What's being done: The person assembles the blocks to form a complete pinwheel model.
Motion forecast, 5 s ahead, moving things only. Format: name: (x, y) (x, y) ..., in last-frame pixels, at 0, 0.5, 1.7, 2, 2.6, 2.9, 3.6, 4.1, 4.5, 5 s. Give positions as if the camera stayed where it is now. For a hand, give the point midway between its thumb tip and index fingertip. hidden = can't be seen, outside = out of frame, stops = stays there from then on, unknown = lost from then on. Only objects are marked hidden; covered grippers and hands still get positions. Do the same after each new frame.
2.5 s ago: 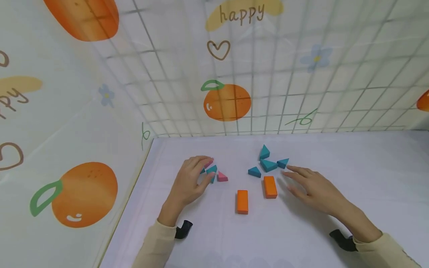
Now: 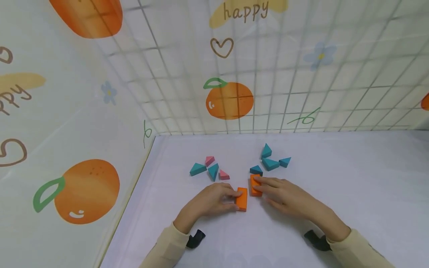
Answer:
orange rectangular block: (255, 185) (249, 182) (249, 180) (247, 179) (246, 179) stops
right hand: (258, 193) (249, 190) (251, 188) (251, 190) (250, 189) (251, 189) (249, 190) stops

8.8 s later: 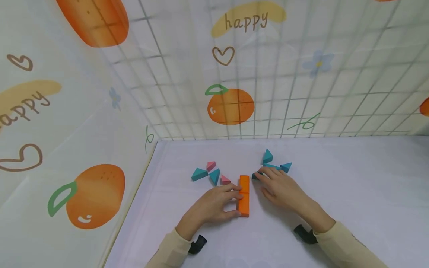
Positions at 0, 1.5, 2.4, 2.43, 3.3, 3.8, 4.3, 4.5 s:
small blue triangular block: (256, 175) (255, 171) (250, 170) (250, 170) (246, 170) stops
right hand: (256, 182) (255, 182) (251, 179) (251, 178) (247, 176) (246, 178) stops

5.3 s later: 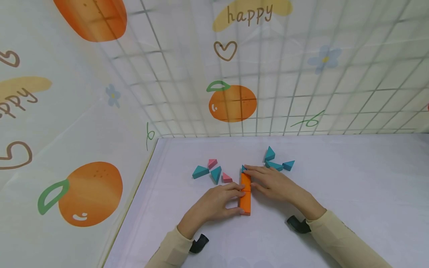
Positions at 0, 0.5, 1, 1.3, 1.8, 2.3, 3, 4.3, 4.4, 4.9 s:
large teal triangular block: (273, 165) (273, 165) (273, 165) (273, 165) (273, 165) (273, 165) (272, 168) (262, 167) (262, 167) (259, 167)
right hand: (246, 179) (246, 179) (246, 180) (246, 180) (246, 180) (248, 177) (268, 169) (262, 174) (262, 174) (258, 175)

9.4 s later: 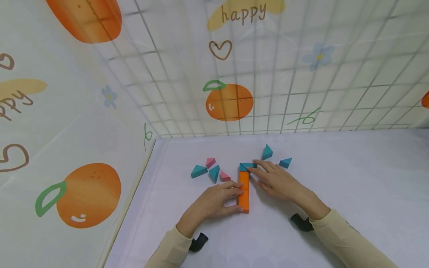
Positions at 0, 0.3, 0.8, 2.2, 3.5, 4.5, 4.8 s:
large teal triangular block: (267, 152) (267, 152) (267, 152) (267, 150) (278, 147) stops
right hand: (251, 176) (250, 177) (250, 178) (267, 161) (279, 172) (282, 168) (281, 169)

